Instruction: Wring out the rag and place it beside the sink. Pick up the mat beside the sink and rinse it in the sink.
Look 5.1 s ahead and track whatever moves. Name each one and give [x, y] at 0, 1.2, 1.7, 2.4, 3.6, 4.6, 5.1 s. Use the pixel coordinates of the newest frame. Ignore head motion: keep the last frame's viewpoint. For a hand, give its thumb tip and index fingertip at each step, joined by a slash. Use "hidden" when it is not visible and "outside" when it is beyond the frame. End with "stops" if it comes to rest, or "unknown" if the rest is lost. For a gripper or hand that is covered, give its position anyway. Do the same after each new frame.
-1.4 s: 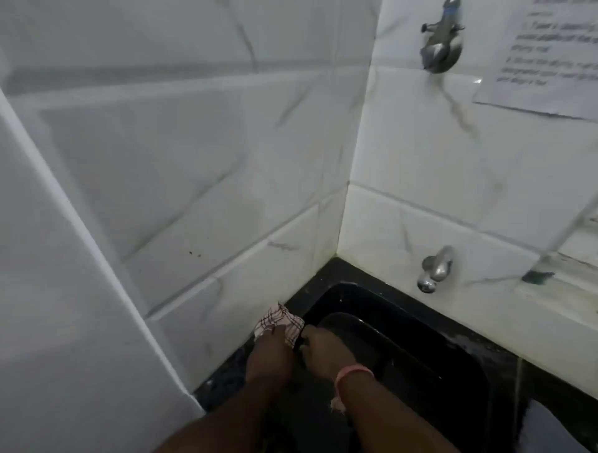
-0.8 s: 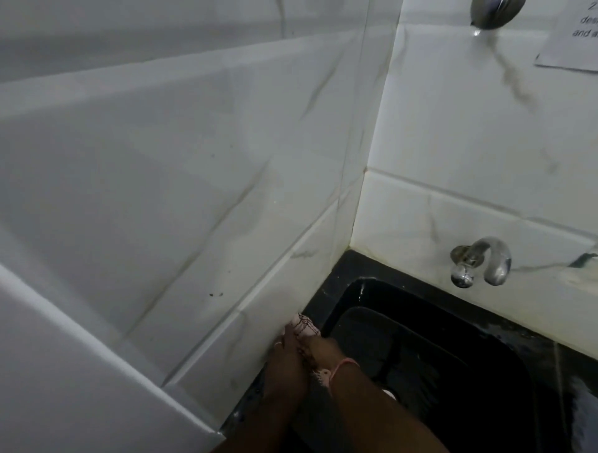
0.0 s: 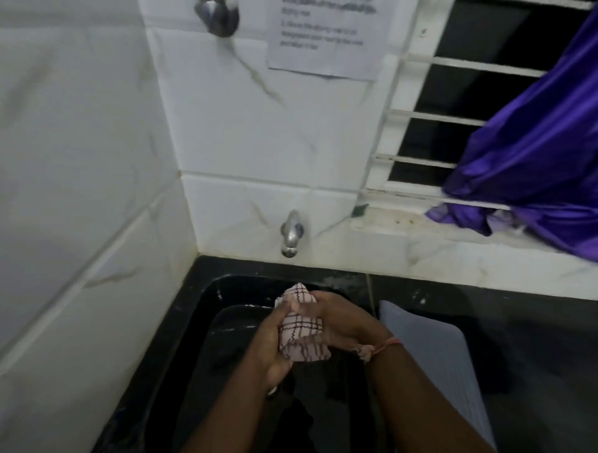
checkered cloth rag: [301, 325] [529, 407] [543, 417] stops
grey ribbed silicone mat: [437, 378] [437, 378] [455, 411] [453, 409] [431, 410] [411, 380] [407, 373]
left hand: [291, 297]/[309, 304] [523, 409]/[514, 390] [432, 374]/[434, 373] [441, 398]/[425, 410] [389, 409]/[386, 405] [354, 436]/[356, 428] [364, 422]/[358, 421]
right hand: [291, 310]/[286, 307] [545, 414]/[537, 401] [484, 393]/[482, 375] [464, 398]/[459, 399] [461, 416]/[483, 389] [424, 310]/[426, 312] [404, 302]/[412, 305]

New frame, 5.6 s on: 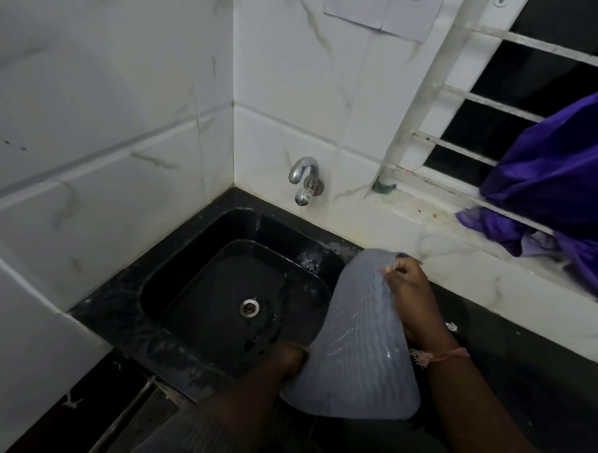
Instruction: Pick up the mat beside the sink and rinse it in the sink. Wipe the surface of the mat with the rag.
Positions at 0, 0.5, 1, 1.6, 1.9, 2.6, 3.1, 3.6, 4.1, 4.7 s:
checkered cloth rag: [484, 439] [484, 439] [484, 439] [484, 439] [487, 419] [371, 354] [389, 345] [378, 361] [385, 390] [409, 408]
grey ribbed silicone mat: [360, 341] [395, 366] [379, 367] [382, 368] [388, 371] stops
left hand: [308, 352]/[308, 353] [319, 358]/[322, 358] [318, 363]/[325, 365] [324, 378]/[327, 379] [328, 391]/[332, 366] [324, 408]/[336, 360] [321, 426]/[336, 362] [320, 422]/[335, 362] [336, 417]/[332, 364] [340, 423]/[363, 365]
right hand: [385, 264]/[385, 271] [449, 332]/[449, 339] [419, 403]/[430, 407] [437, 411]/[439, 414] [454, 411]/[488, 407] [367, 382]/[360, 352] [398, 361]/[388, 340] [387, 370]/[375, 354] [386, 398]/[380, 391] [415, 422]/[407, 399]

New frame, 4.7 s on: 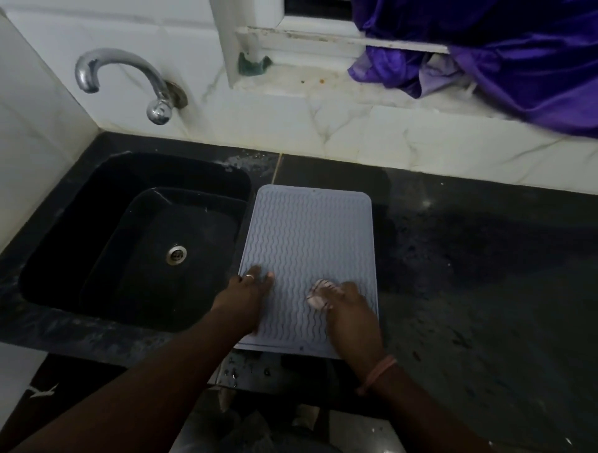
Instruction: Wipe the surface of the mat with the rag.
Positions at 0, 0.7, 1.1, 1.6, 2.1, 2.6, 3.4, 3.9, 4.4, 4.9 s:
checkered cloth rag: [322, 293] [357, 274] [330, 290] [298, 265] [299, 236] [292, 201] [290, 218] [355, 205] [360, 257] [347, 294]
left hand: [253, 330]/[271, 271] [283, 333]/[268, 269] [286, 332]/[294, 263] [278, 269]/[275, 248] [274, 274]/[270, 246] [277, 275]/[268, 247] [278, 276]/[267, 245] [278, 269]/[266, 237] [280, 271]/[270, 240] [330, 300]/[315, 256]
right hand: [327, 304]/[318, 286] [362, 288]/[355, 275] [332, 307]/[323, 291] [298, 280]/[291, 266] [299, 237]/[290, 232] [289, 201]/[286, 196] [291, 222]/[286, 208] [354, 214]/[353, 202] [351, 255]/[359, 261] [346, 307]/[347, 298]

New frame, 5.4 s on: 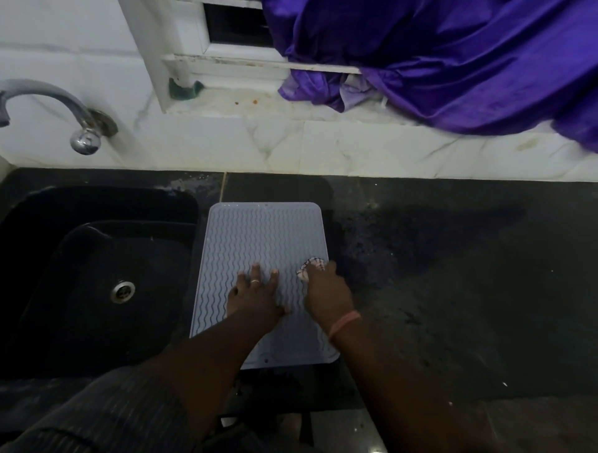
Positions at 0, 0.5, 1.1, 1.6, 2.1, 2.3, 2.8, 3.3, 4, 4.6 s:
checkered cloth rag: [311, 270] [324, 307] [316, 341] [303, 325] [291, 271] [290, 344] [280, 267] [285, 329] [250, 344] [288, 259]
left hand: [290, 306]/[272, 266] [290, 305]/[272, 265] [290, 304]/[272, 266] [290, 306]/[272, 267] [257, 339]/[251, 281] [255, 336]/[249, 279] [254, 339]/[250, 280] [253, 336]/[250, 280] [224, 323]/[224, 289] [216, 331]/[220, 287]
right hand: [311, 287]/[311, 273] [316, 298]/[325, 309] [314, 334]/[322, 334] [307, 332]/[309, 334] [293, 292]/[288, 271] [288, 352]/[292, 342] [283, 288]/[275, 270] [268, 320]/[285, 331] [237, 345]/[245, 353] [294, 273]/[285, 257]

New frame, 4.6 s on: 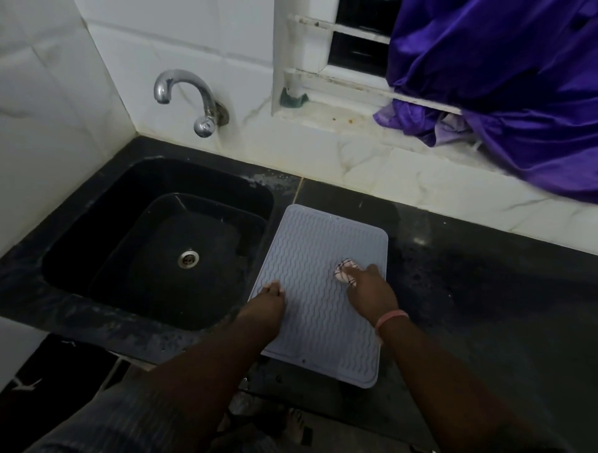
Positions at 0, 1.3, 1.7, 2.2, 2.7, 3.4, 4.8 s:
checkered cloth rag: [348, 271] [365, 229] [349, 284] [369, 241] [351, 283] [303, 292] [254, 305]
left hand: [269, 317]/[281, 279] [314, 299]/[324, 252] [318, 305]/[323, 251] [316, 304]/[324, 252] [327, 269]/[326, 265] [294, 281]/[315, 285] [233, 319]/[233, 322]
right hand: [351, 285]/[344, 268] [367, 243]/[365, 224] [343, 288]/[346, 295] [365, 254]/[367, 240] [351, 278]/[342, 273] [300, 299]/[292, 275] [252, 306]/[253, 308]

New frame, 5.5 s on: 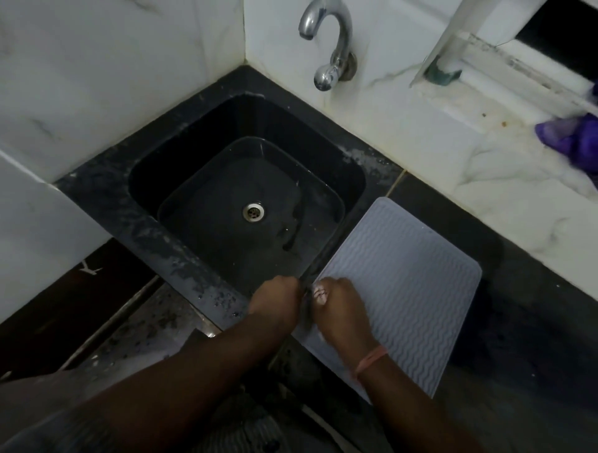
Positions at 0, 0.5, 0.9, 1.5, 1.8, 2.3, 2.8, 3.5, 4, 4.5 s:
checkered cloth rag: [320, 293] [339, 269] [313, 312] [326, 289] [349, 256] [336, 274] [356, 247] [361, 235] [379, 213] [358, 240]
left hand: [293, 297]/[292, 297] [290, 296]/[291, 299] [290, 301]/[290, 303] [306, 293]/[311, 289] [312, 289]/[310, 279] [317, 287]/[318, 275] [321, 289]/[323, 263] [328, 300]/[342, 252] [333, 294]/[345, 249] [335, 292]/[343, 250]
right hand: [318, 296]/[319, 297] [332, 271]/[335, 266] [306, 315]/[307, 312] [323, 289]/[321, 286] [343, 256]/[347, 252] [332, 273]/[332, 268] [352, 247]/[353, 242] [357, 236]/[360, 230] [380, 213]/[384, 208] [354, 243]/[354, 230]

